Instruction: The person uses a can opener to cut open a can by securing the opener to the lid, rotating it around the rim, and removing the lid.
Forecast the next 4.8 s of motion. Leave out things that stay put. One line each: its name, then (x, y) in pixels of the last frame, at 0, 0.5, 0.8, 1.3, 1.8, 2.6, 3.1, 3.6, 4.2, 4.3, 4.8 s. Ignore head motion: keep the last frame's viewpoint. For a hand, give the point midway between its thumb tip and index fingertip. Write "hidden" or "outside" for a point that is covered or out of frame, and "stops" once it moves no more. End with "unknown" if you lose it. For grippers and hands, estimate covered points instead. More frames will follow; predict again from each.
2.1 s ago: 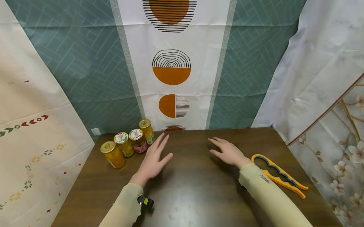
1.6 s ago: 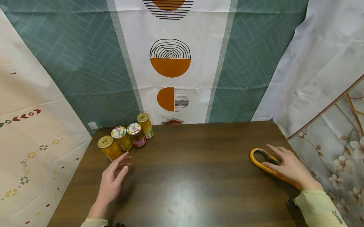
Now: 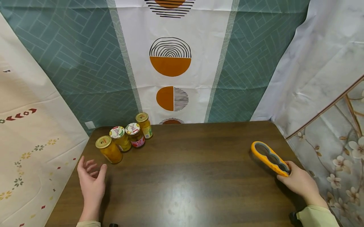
orange and grey jar opener: (272, 159) (268, 151) (268, 151) (268, 151) (266, 151) (225, 135) (201, 145) (198, 148) (193, 147) (193, 147) (197, 157)
slim glass jar of yellow fruit: (110, 151) (109, 150) (109, 149) (108, 149) (106, 154) (173, 151) (194, 156) (196, 158) (191, 157) (191, 158) (197, 167)
gold metal jar lid: (104, 142) (103, 142) (103, 142) (103, 142) (102, 148) (172, 142) (196, 147) (198, 148) (194, 147) (195, 148) (199, 156)
left hand: (92, 160) (102, 149) (108, 149) (110, 146) (109, 149) (177, 149) (198, 156) (201, 156) (197, 156) (198, 156) (201, 171)
right hand: (279, 170) (273, 163) (273, 162) (272, 162) (272, 161) (235, 146) (214, 151) (204, 153) (201, 156) (203, 157) (206, 159)

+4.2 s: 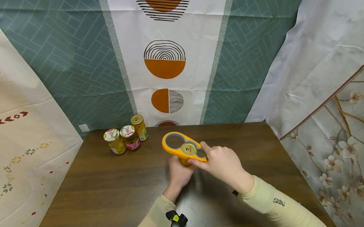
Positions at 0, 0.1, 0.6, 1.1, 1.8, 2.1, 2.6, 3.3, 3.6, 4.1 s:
orange and grey jar opener: (188, 148) (188, 149) (191, 158) (193, 162) (228, 144) (239, 142) (246, 141) (244, 140) stops
slim glass jar of yellow fruit: (186, 159) (186, 160) (192, 168) (191, 170) (197, 161) (201, 155) (215, 143) (219, 139) stops
gold metal jar lid: (189, 149) (189, 149) (193, 157) (196, 161) (230, 146) (241, 143) (246, 142) (244, 142) stops
left hand: (192, 158) (193, 158) (196, 173) (196, 177) (201, 167) (205, 156) (218, 144) (220, 141) stops
right hand: (196, 157) (197, 158) (201, 160) (202, 164) (236, 152) (248, 150) (254, 150) (253, 149) stops

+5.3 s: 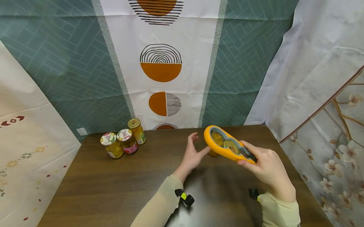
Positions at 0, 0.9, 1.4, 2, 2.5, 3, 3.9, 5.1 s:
orange and grey jar opener: (230, 146) (209, 156) (207, 157) (207, 159) (208, 161) (226, 147) (241, 137) (237, 139)
gold metal jar lid: (231, 147) (209, 156) (208, 158) (208, 160) (209, 161) (210, 162) (212, 164) (219, 164)
left hand: (203, 140) (206, 153) (206, 155) (207, 156) (207, 157) (207, 157) (214, 163) (217, 168)
right hand: (237, 153) (216, 160) (215, 162) (214, 163) (214, 164) (230, 155) (245, 147) (242, 148)

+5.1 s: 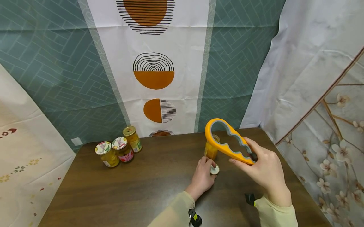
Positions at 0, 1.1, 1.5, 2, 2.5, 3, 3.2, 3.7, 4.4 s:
orange and grey jar opener: (230, 143) (229, 144) (230, 143) (217, 150) (208, 155) (210, 154) (210, 154) (209, 154) (213, 153)
left hand: (214, 172) (213, 172) (197, 170) (149, 165) (100, 158) (108, 154) (109, 154) (109, 155) (106, 157)
right hand: (235, 152) (234, 153) (234, 153) (221, 157) (214, 160) (218, 160) (218, 160) (218, 159) (222, 158)

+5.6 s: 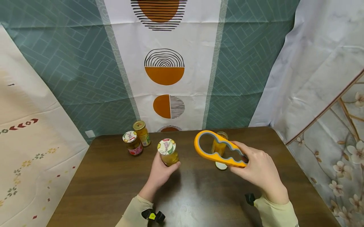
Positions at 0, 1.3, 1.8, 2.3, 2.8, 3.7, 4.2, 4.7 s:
orange and grey jar opener: (222, 150) (211, 158) (207, 161) (205, 162) (207, 166) (204, 161) stops
wide glass jar of pale yellow fruit: (169, 156) (197, 167) (202, 172) (202, 172) (203, 176) (201, 171) stops
white fruit-patterned jar lid: (167, 146) (199, 156) (206, 162) (205, 163) (207, 167) (204, 161) stops
left hand: (173, 155) (200, 166) (205, 171) (205, 170) (206, 173) (205, 169) stops
right hand: (230, 155) (220, 161) (211, 166) (214, 160) (215, 164) (210, 164) (209, 167) (209, 167)

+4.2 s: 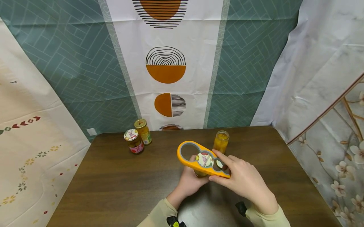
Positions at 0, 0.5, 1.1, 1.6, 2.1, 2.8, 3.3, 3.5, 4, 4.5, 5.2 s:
orange and grey jar opener: (204, 160) (204, 160) (204, 160) (204, 160) (204, 160) (204, 163) (203, 167) (202, 167) (203, 168) (204, 163) (215, 146)
wide glass jar of pale yellow fruit: (201, 170) (201, 169) (201, 169) (201, 169) (200, 169) (201, 172) (200, 176) (200, 177) (200, 178) (200, 177) (198, 169)
white fruit-patterned jar lid: (205, 160) (204, 160) (204, 160) (204, 160) (204, 160) (204, 163) (204, 167) (204, 167) (204, 168) (205, 163) (215, 146)
left hand: (207, 168) (207, 168) (206, 168) (207, 168) (206, 167) (205, 171) (205, 179) (204, 181) (204, 182) (204, 178) (202, 173)
right hand: (210, 166) (210, 166) (209, 166) (210, 166) (209, 166) (210, 168) (211, 172) (211, 172) (212, 173) (213, 170) (221, 156)

